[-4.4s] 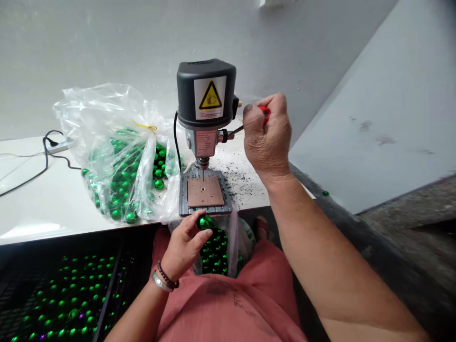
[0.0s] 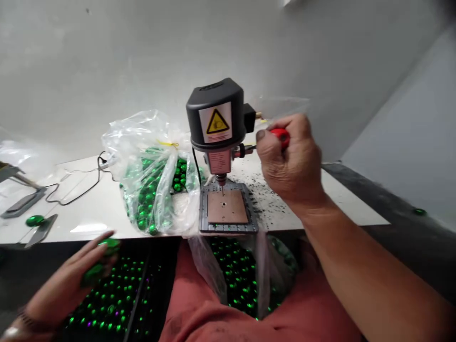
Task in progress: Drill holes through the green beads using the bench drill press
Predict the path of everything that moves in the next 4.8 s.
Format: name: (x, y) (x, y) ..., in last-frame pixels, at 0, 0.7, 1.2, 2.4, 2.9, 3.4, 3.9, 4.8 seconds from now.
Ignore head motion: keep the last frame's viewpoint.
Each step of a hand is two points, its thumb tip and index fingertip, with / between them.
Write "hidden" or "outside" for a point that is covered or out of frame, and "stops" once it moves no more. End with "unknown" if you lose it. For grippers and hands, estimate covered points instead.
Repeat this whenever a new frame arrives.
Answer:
drill press lever with red knob: (279, 138) (280, 138) (282, 138) (278, 169) (275, 177) (279, 125) (279, 131) (282, 134)
shiny green bead: hidden hidden hidden hidden hidden hidden (204, 236) (219, 197)
right hand: (259, 133)/(266, 134) (265, 130)/(272, 137) (265, 131)/(274, 138) (263, 165)/(269, 165) (262, 175)/(266, 172) (264, 121)/(268, 130) (265, 123)/(268, 131) (265, 124)/(269, 134)

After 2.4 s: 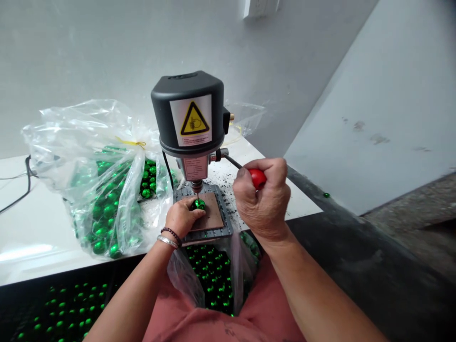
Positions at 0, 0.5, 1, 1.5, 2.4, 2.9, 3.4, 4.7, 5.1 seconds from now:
drill press lever with red knob: (255, 177) (252, 184) (258, 130) (258, 137) (261, 140) (261, 142) (259, 167) (257, 130) (258, 134)
shiny green bead: hidden hidden hidden (179, 252) (193, 203) (199, 206) (199, 206) (196, 213) hidden
left hand: (203, 211)/(202, 200) (204, 211)/(201, 201) (202, 214)/(199, 206) (176, 218)/(190, 228) (199, 206)/(193, 200) (203, 210)/(199, 201) (203, 211)/(202, 200) (203, 221)/(201, 211) (158, 198)/(161, 190)
right hand: (241, 171)/(247, 171) (239, 182)/(243, 179) (243, 124)/(246, 134) (245, 126)/(247, 136) (246, 128)/(248, 139) (245, 128)/(248, 140) (246, 156)/(252, 166) (245, 118)/(246, 132) (243, 125)/(247, 136)

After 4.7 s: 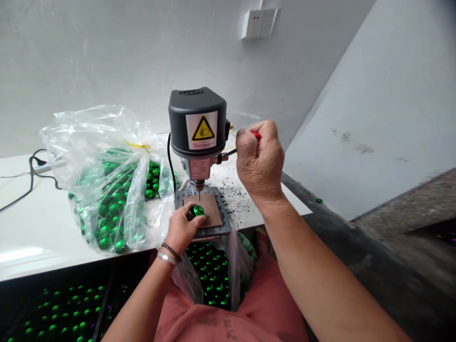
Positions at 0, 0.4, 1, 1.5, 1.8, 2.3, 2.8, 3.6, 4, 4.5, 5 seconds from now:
drill press lever with red knob: (254, 138) (256, 141) (256, 144) (256, 147) (256, 148) (257, 151) (257, 152) (258, 158) (255, 174) (253, 182) (257, 172)
shiny green bead: hidden hidden hidden hidden (153, 190) (184, 204) (193, 201) (201, 204) stops
shiny green bead: hidden hidden hidden hidden (144, 193) (174, 218) hidden hidden hidden hidden hidden
left hand: (204, 218)/(202, 209) (164, 197)/(165, 190) (158, 196)/(161, 191) (161, 205)/(164, 199) (153, 191)/(154, 189) (182, 200)/(184, 203) (198, 204)/(195, 199) (205, 209)/(202, 200) stops
right hand: (245, 128)/(246, 139) (243, 133)/(247, 143) (245, 137)/(247, 145) (244, 139)/(246, 146) (245, 142)/(248, 147) (247, 143)/(248, 148) (246, 143)/(248, 151) (245, 150)/(249, 157) (244, 169)/(247, 173) (242, 177)/(244, 176) (245, 169)/(244, 170)

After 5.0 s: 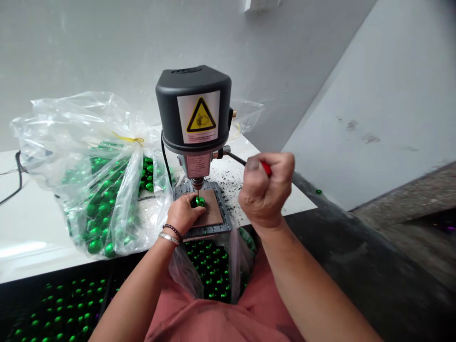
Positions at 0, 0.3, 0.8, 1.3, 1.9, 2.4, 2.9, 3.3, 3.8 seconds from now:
drill press lever with red knob: (264, 168) (268, 148) (267, 150) (268, 151) (268, 152) (267, 154) (267, 158) (263, 170) (259, 180)
shiny green bead: (199, 202) (197, 207) (204, 235) (207, 249) hidden hidden hidden hidden hidden
shiny green bead: hidden hidden hidden hidden (180, 219) (193, 201) (199, 200) stops
left hand: (203, 208)/(199, 197) (201, 213)/(197, 203) (207, 244)/(206, 224) (213, 256)/(207, 228) (188, 219)/(185, 212) (200, 203)/(196, 195) stops
right hand: (249, 165)/(249, 166) (256, 139)/(254, 149) (255, 140)/(255, 153) (253, 143)/(256, 153) (253, 145)/(255, 153) (253, 147)/(256, 154) (252, 151)/(256, 159) (249, 165)/(253, 169) (247, 175)/(248, 175)

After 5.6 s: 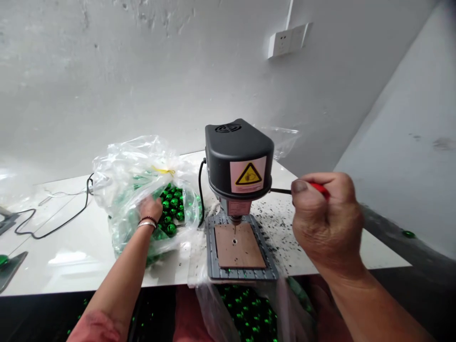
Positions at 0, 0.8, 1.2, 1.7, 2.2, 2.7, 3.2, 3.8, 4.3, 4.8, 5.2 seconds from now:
drill press lever with red knob: (317, 190) (316, 198) (319, 201) (323, 204) (321, 204) (322, 205) (318, 224) (314, 234) (321, 194) (317, 186) (319, 188)
shiny green bead: hidden hidden hidden (205, 240) (227, 238) (234, 239) (233, 239) (234, 238) (234, 239) hidden hidden
shiny green bead: hidden hidden hidden (197, 264) hidden hidden hidden hidden hidden hidden (223, 264)
left hand: (161, 198)/(153, 197) (180, 216)/(177, 206) (185, 222)/(185, 211) (202, 239)/(205, 231) (230, 242)/(227, 234) (237, 243)/(235, 235) (238, 244)/(232, 232) (239, 245)/(233, 232) (238, 245)/(233, 235) (235, 266)/(233, 267) (230, 270)/(226, 258)
right hand: (296, 181)/(297, 186) (296, 191)/(296, 192) (297, 195)/(298, 193) (301, 197)/(299, 196) (302, 198)/(301, 196) (300, 199)/(303, 197) (297, 217)/(303, 216) (292, 229)/(299, 219) (300, 189)/(301, 194) (299, 176)/(300, 185) (299, 180)/(299, 185)

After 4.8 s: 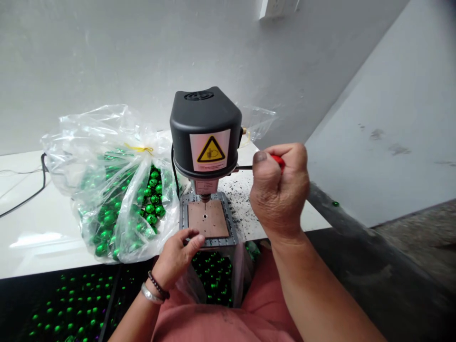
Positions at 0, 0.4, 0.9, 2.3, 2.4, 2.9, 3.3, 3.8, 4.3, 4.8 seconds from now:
drill press lever with red knob: (276, 161) (278, 164) (278, 164) (273, 197) (271, 199) (268, 206) (275, 196) (280, 162) (278, 168) (277, 171)
shiny green bead: hidden (191, 235) (192, 214) (207, 212) (207, 213) (207, 213) (207, 213) (205, 239) (208, 268) hidden
left hand: (203, 235)/(202, 235) (197, 239)/(195, 229) (197, 215)/(193, 212) (209, 218)/(209, 213) (209, 218)/(209, 213) (209, 219)/(210, 212) (209, 219)/(209, 207) (209, 249)/(208, 227) (212, 281)/(214, 250) (181, 234)/(184, 220)
right hand: (263, 152)/(263, 161) (262, 156)/(262, 161) (263, 158)/(262, 163) (255, 188)/(262, 189) (255, 191)/(261, 191) (250, 202)/(257, 192) (257, 188)/(259, 185) (262, 153)/(264, 163) (260, 159)/(265, 167) (257, 162)/(263, 167)

